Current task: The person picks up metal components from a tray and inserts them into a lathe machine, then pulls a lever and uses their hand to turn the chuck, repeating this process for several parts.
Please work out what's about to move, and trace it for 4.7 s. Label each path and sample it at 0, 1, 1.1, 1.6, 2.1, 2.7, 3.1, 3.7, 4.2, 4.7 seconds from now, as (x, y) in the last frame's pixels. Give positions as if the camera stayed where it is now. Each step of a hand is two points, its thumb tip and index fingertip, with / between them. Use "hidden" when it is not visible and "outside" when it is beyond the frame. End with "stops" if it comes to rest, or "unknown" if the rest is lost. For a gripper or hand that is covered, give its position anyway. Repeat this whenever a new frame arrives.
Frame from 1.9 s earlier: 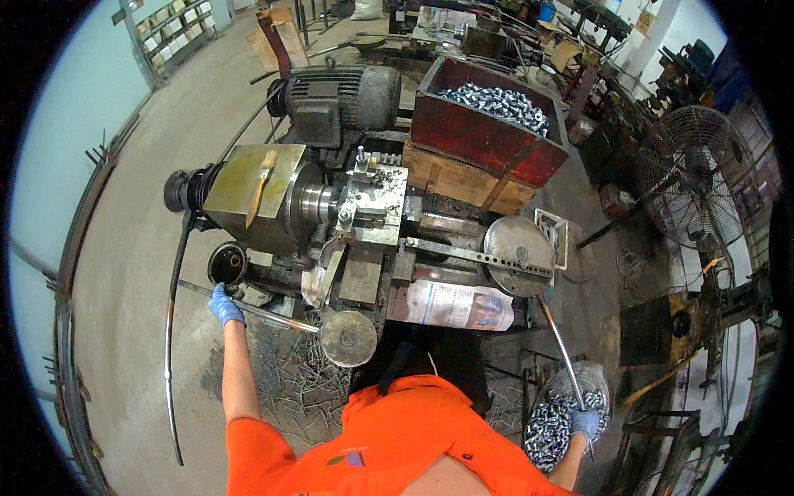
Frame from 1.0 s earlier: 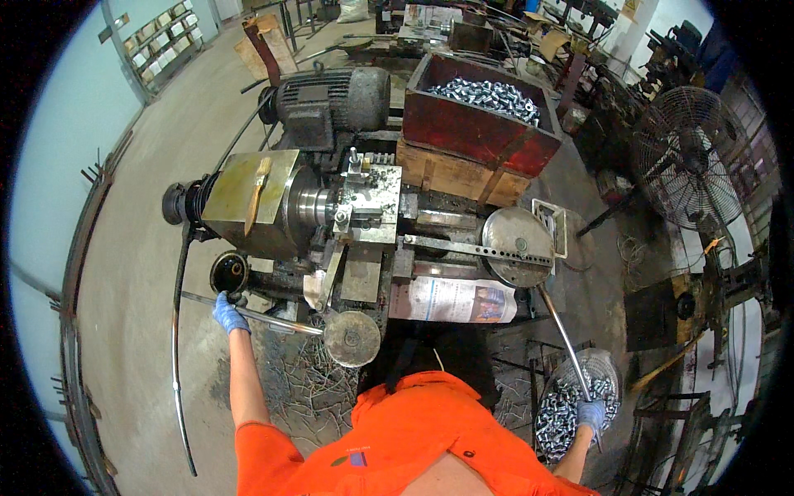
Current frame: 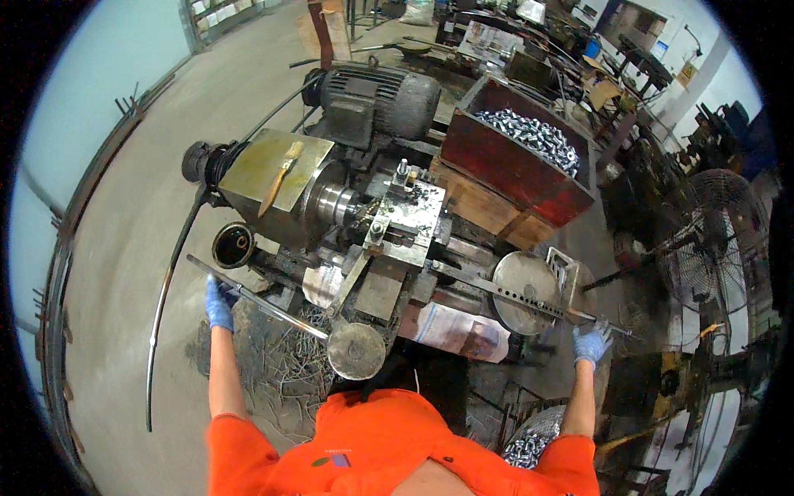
long bent metal clamping lever: (161, 304) (161, 304) (161, 304) (161, 304) (161, 304) (161, 304) (186, 308) (183, 295) (179, 308) (179, 308)
wooden-handled brush: (280, 176) (280, 176) (280, 176) (280, 176) (280, 176) (280, 176) (280, 176) (280, 176) (285, 179) (330, 218)
cylindrical lathe chuck: (335, 203) (335, 203) (335, 203) (344, 204) (302, 218) (302, 218) (335, 205) stops
small metal component: (357, 211) (357, 211) (357, 211) (367, 210) (367, 210) (367, 209) (367, 209) (364, 208) (523, 232) (523, 328)
left hand: (214, 275)/(225, 277) (280, 310)/(273, 306) (277, 313)/(270, 308) (269, 333)/(260, 334) (237, 317)/(235, 313) (150, 305)/(147, 297) (179, 324)/(177, 335) (214, 297)/(202, 281) (282, 202)/(266, 179) (320, 228)/(319, 212)
right hand: (580, 329)/(603, 319) (509, 296)/(516, 287) (447, 270)/(453, 253) (348, 216)/(362, 196) (314, 288)/(301, 262) (349, 252)/(364, 237) (346, 220)/(368, 214) (360, 214)/(384, 203) (502, 230)/(515, 216) (507, 324)/(513, 319)

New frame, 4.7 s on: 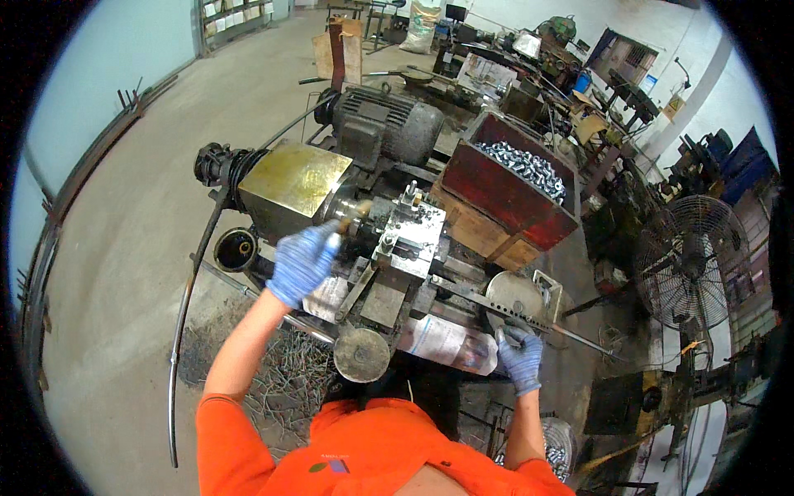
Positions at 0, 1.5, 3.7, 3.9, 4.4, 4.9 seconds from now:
long bent metal clamping lever: (185, 304) (217, 229) (175, 321) (175, 321) (178, 315) (180, 314)
wooden-handled brush: (344, 228) (292, 188) stops
small metal component: hidden hidden (388, 291) (369, 280) (371, 227) (370, 225)
left hand: (335, 236)/(334, 222) (225, 195)/(221, 185) (389, 287)/(382, 303) (343, 290)/(342, 296) (173, 324)/(168, 323) (185, 330)/(179, 329)
right hand: (498, 334)/(503, 330) (516, 438)/(521, 447) (379, 329)/(380, 302) (367, 302)/(369, 284) (358, 242)/(380, 237) (352, 238)/(369, 234)

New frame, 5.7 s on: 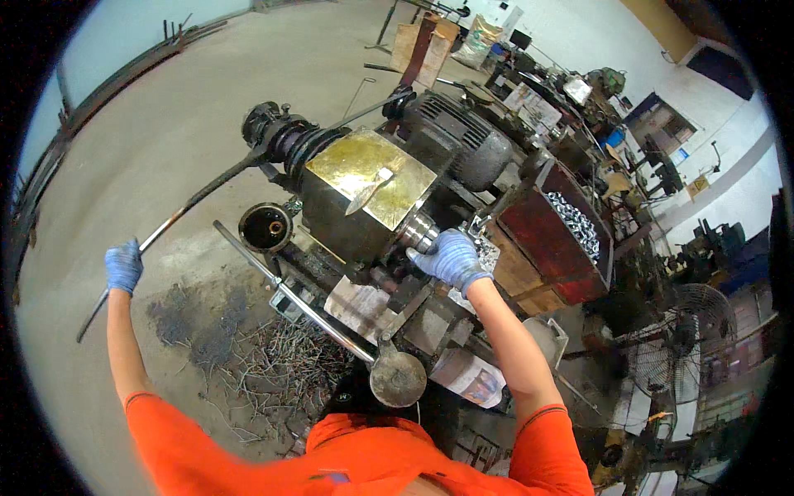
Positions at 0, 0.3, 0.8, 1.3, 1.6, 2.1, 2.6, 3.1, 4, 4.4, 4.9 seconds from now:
long bent metal clamping lever: (161, 231) (166, 224) (188, 263) stops
steel feed lever on large disc: (577, 394) (577, 394) (577, 394) (566, 389) (560, 396) (530, 443) (528, 442) stops
steel lathe tool slide: (481, 257) (481, 257) (481, 257) (448, 259) (446, 258) (438, 253) (440, 253) stops
left hand: (134, 250)/(132, 248) (148, 241)/(142, 231) (285, 299)/(279, 289) (237, 270)/(232, 262) (242, 240)/(242, 251) (250, 240)/(251, 249) (253, 239)/(256, 255) (255, 238)/(257, 252) (252, 239)/(252, 249) stops
right hand: (409, 254)/(433, 255) (417, 253)/(439, 252) (551, 346)/(556, 345) (565, 399)/(578, 393) (560, 404)/(569, 406) (531, 490)/(534, 495) (522, 492)/outside (521, 493)/outside (519, 495)/outside outside outside

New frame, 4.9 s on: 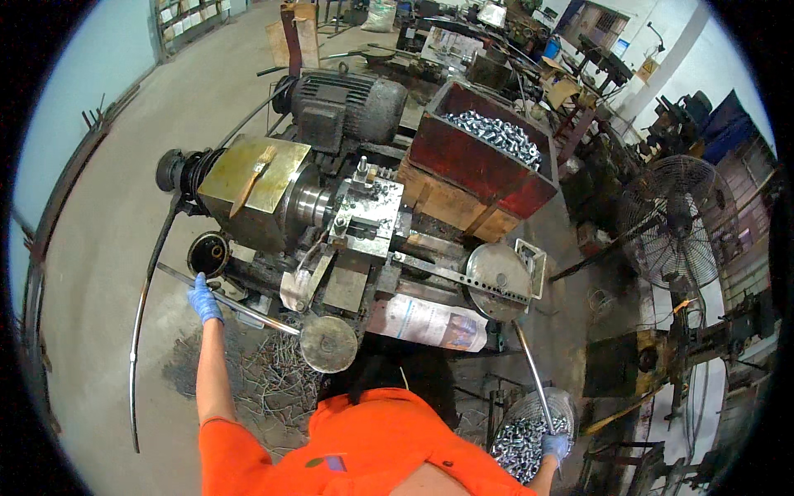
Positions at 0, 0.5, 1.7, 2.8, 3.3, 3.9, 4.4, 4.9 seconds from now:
long bent metal clamping lever: (140, 304) (140, 304) (140, 304) (140, 304) (140, 304) (140, 304) (145, 304) (167, 270)
steel feed lever on large disc: (536, 378) (535, 380) (532, 382) (575, 309) stops
left hand: (200, 271)/(205, 278) (199, 271)/(204, 278) (200, 270)/(207, 278) (192, 285)/(202, 289) (251, 308)/(243, 310) (237, 317)/(230, 315) (143, 318)/(142, 334) (175, 297)/(168, 303)
right hand: (548, 437)/(556, 438) (545, 439)/(553, 442) (537, 437)/(549, 441) (545, 312)/(566, 302) (520, 362)/(528, 364) (461, 256)/(468, 248) (306, 229)/(333, 216) (307, 227)/(331, 218)

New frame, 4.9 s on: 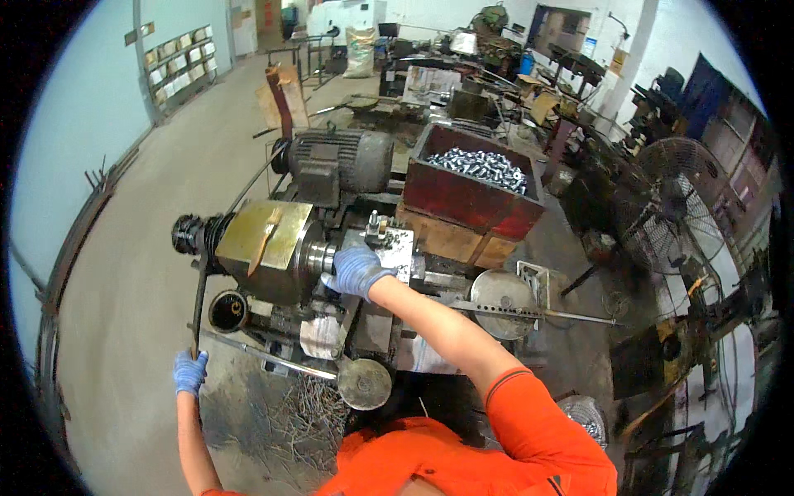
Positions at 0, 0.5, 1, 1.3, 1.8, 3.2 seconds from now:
long bent metal clamping lever: (196, 329) (195, 325) (197, 305) (196, 296) (191, 306) (192, 318)
left hand: (203, 354)/(196, 360) (203, 350)/(198, 354) (197, 344)/(201, 345) (198, 341)/(201, 342) (195, 340)/(198, 341) (200, 355)/(186, 339)
right hand: (325, 280)/(345, 270) (430, 197)/(442, 178) (566, 343)/(568, 347) (560, 422)/(567, 429) (545, 434)/(555, 436) (552, 414)/(559, 414)

